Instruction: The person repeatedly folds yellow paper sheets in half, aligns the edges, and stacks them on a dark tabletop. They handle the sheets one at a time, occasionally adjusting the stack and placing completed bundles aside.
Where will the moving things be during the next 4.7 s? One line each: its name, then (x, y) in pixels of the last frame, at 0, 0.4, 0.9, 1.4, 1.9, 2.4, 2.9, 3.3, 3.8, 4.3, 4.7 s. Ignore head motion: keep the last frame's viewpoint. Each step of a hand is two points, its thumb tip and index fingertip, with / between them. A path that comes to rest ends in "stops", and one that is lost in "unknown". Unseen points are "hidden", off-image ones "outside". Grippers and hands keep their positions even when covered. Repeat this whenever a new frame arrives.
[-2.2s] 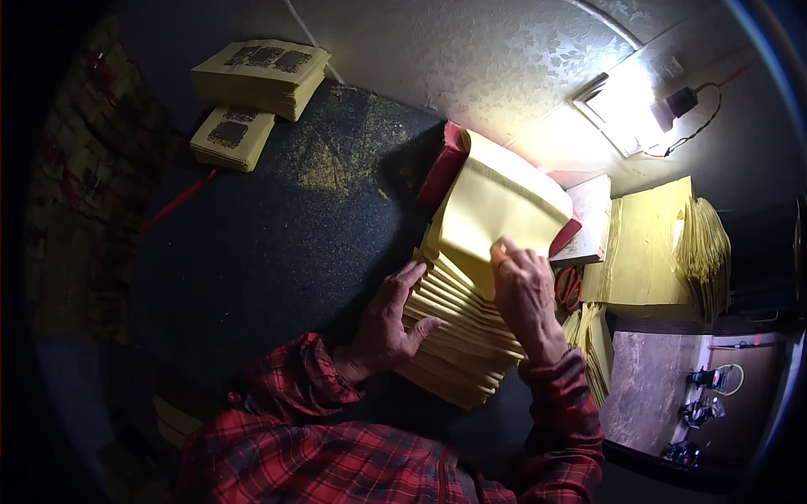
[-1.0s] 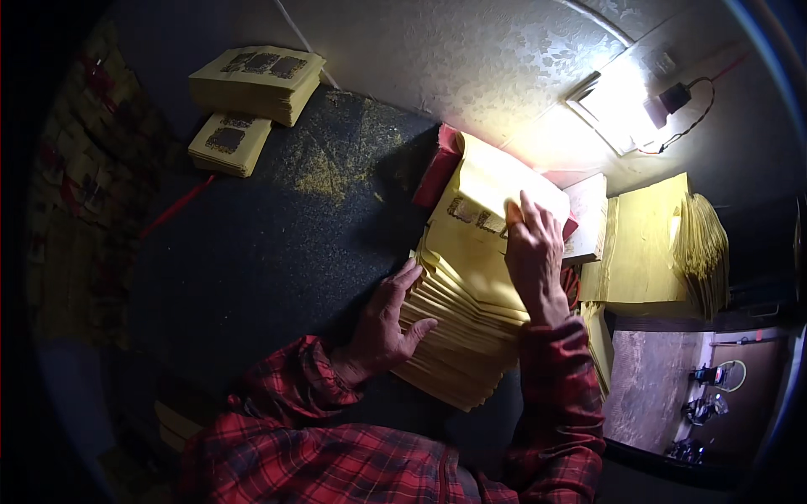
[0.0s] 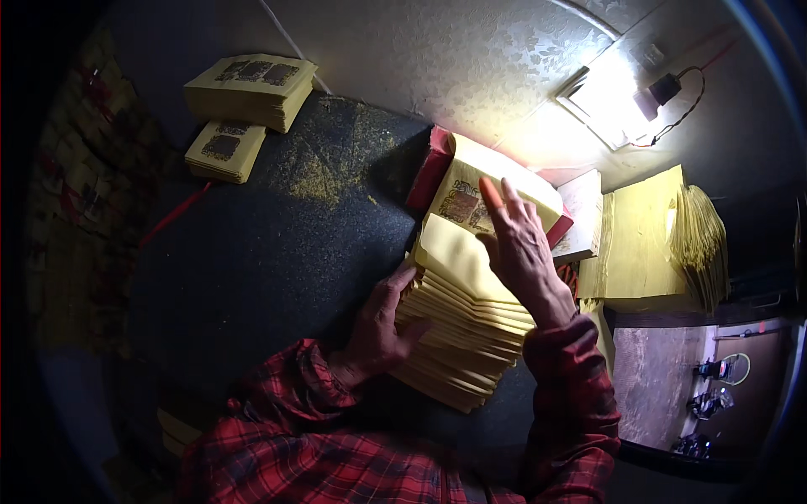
left hand: (431, 323)/(411, 267) (430, 327)/(412, 269) (432, 330)/(417, 273) (433, 331)/(424, 275) (432, 331)/(419, 274) (432, 334)/(420, 276) (448, 344)/(440, 282) (508, 322)/(504, 279) (442, 316)/(442, 281) (435, 313)/(434, 268) (430, 319)/(418, 266)
right hand: (484, 236)/(488, 188) (477, 283)/(472, 270) (510, 239)/(508, 221) (516, 200)/(518, 176) (498, 211)/(505, 168) (482, 264)/(484, 224) (494, 282)/(493, 259) (451, 324)/(457, 288) (474, 350)/(492, 317) (517, 204)/(521, 174) (479, 284)/(474, 246)

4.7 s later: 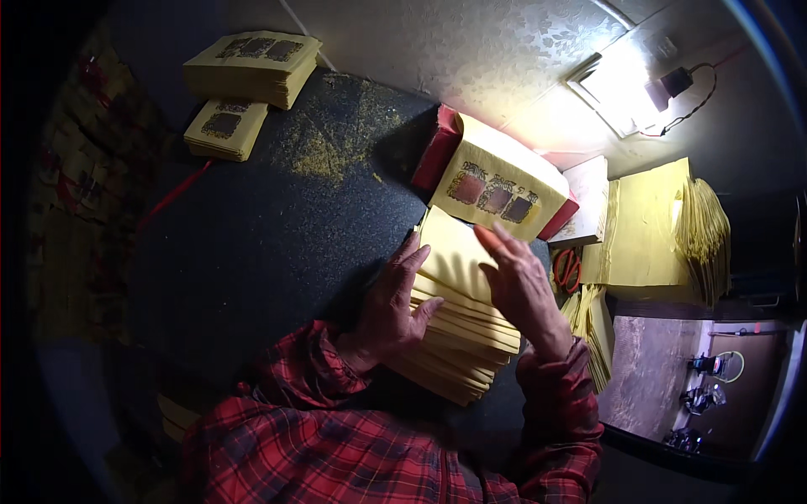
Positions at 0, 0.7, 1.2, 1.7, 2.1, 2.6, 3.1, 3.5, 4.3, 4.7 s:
foil-printed yellow sheet: hidden hidden hidden hidden hidden (500, 211) (499, 184) (504, 177) hidden hidden
right hand: (488, 266)/(485, 226) (488, 266)/(487, 233) (506, 260)/(507, 246) (532, 193)/(540, 170) (488, 257)/(486, 215) (501, 266)/(502, 252) (534, 195)/(540, 172) (498, 231)/(504, 184) (488, 276)/(495, 262) (470, 282)/(485, 255)

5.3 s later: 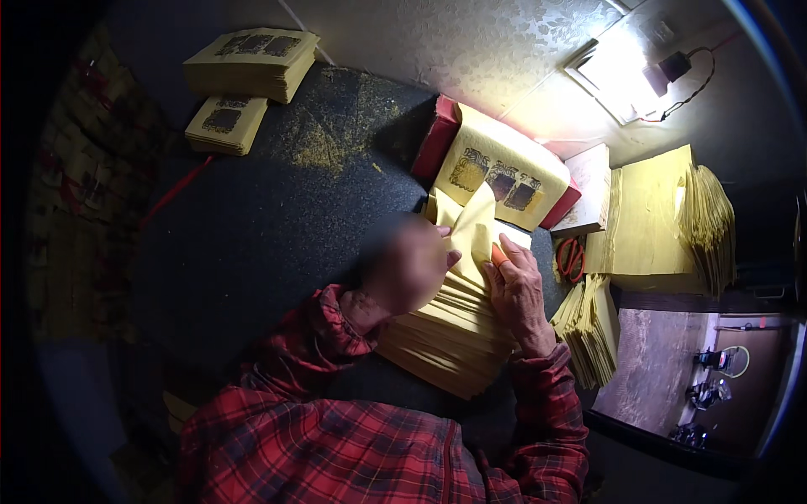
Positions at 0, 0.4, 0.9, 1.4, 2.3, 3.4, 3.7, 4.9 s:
plain yellow sheet: (467, 229) (419, 195) (405, 132) hidden hidden hidden hidden hidden
plain yellow sheet: hidden hidden hidden hidden hidden hidden (458, 254) (416, 139)
left hand: (455, 251)/(444, 226) (338, 174)/(362, 172) (336, 142)/(361, 116) (445, 237)/(444, 223) (436, 242)/(434, 232) (436, 242)/(437, 225) (436, 262)/(434, 227) (302, 127)/(333, 98)
right hand: (486, 267)/(494, 246) (526, 247)/(535, 229) (471, 282)/(482, 244) (485, 277)/(488, 257) (483, 274)/(492, 254) (482, 280)/(487, 249) (466, 275)/(485, 248) (463, 297)/(474, 269)

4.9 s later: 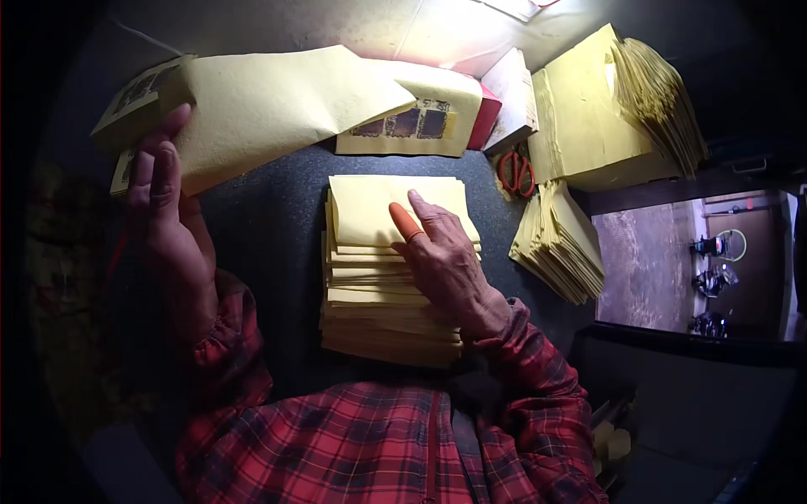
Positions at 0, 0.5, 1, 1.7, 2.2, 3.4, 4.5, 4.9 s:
stack of folded yellow paper: (393, 271) (394, 273) (389, 274) (393, 269) (368, 309) (390, 261) (392, 256) (384, 252)
plain yellow sheet: hidden (389, 209) (381, 203) (242, 133) hidden hidden hidden hidden
plain yellow sheet: hidden hidden hidden (387, 208) (407, 148) hidden hidden hidden
left hand: (166, 146)/(193, 107) (362, 219)/(359, 201) (373, 217)/(350, 176) (178, 146)/(207, 123) (370, 159)/(370, 138) (365, 249)/(336, 199) (359, 247)/(328, 202) (366, 246)/(333, 199)
right hand: (402, 247)/(402, 215) (407, 220)/(421, 180) (414, 223)/(420, 199) (415, 237)/(421, 202) (465, 197)/(462, 161) (401, 210)/(386, 158) (425, 124)/(419, 100) (416, 127)/(407, 81)

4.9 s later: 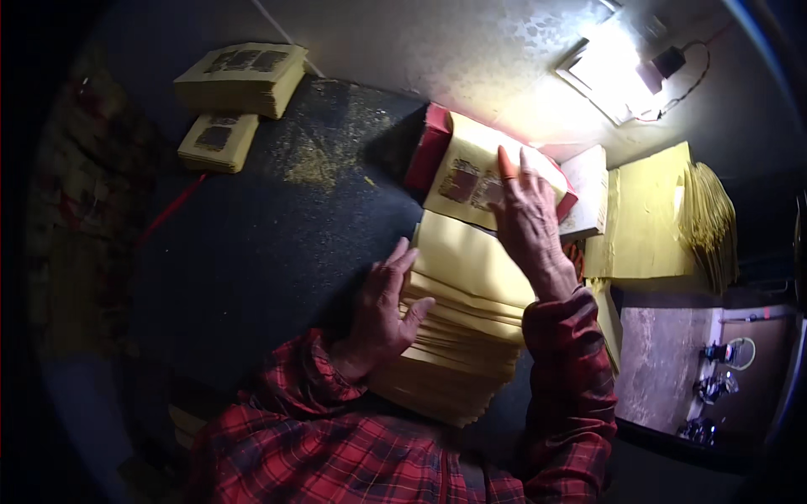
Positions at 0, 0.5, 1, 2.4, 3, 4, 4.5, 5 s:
stack of folded yellow paper: (459, 318) (449, 322) (446, 320) (451, 329) (452, 323) (451, 329) stops
foil-printed yellow sheet: hidden hidden hidden hidden hidden (474, 245) (487, 255) (577, 238)
left hand: (431, 300)/(415, 249) (431, 302)/(413, 251) (434, 303)/(416, 252) (435, 305)/(416, 254) (436, 304)/(418, 253) (437, 286)/(419, 236) (451, 249)/(447, 240) (445, 242)/(433, 253)
right hand: (500, 201)/(506, 157) (477, 297)/(472, 274) (517, 234)/(516, 214) (496, 279)/(493, 260) (516, 246)/(515, 228) (481, 280)/(488, 262) (498, 275)/(503, 257) (625, 247)/(634, 230)

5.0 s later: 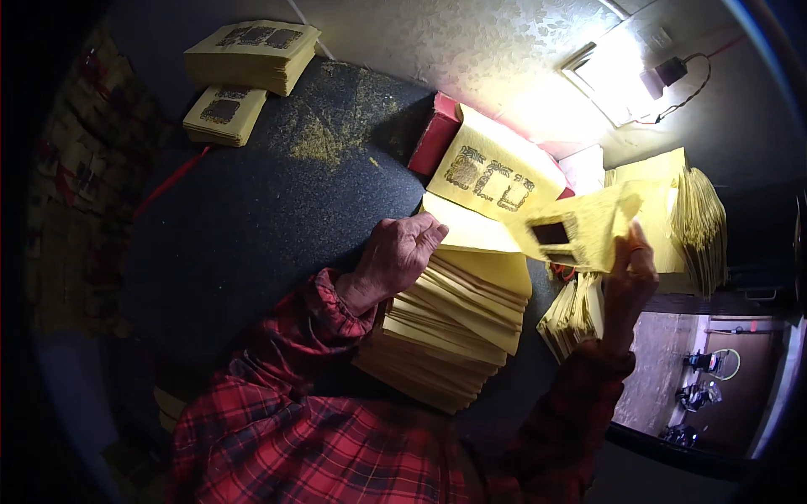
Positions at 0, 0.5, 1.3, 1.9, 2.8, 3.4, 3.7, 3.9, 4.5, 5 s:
left hand: (447, 223)/(433, 235) (434, 220)/(425, 208) (450, 255)/(453, 229) (437, 318)/(447, 305) (467, 319)/(463, 320) (419, 403)/(415, 392) (437, 375)/(431, 365) (434, 379)/(429, 372) (452, 295)/(460, 274) (428, 295)/(442, 270)
right hand: (620, 240)/(629, 224) (500, 249)/(515, 224) (462, 291)/(480, 255) (465, 309)/(477, 273) (481, 302)/(477, 279) (463, 234)/(473, 204) (458, 257)/(471, 239) (456, 281)/(473, 271) (448, 316)/(472, 284) (427, 313)/(457, 280)

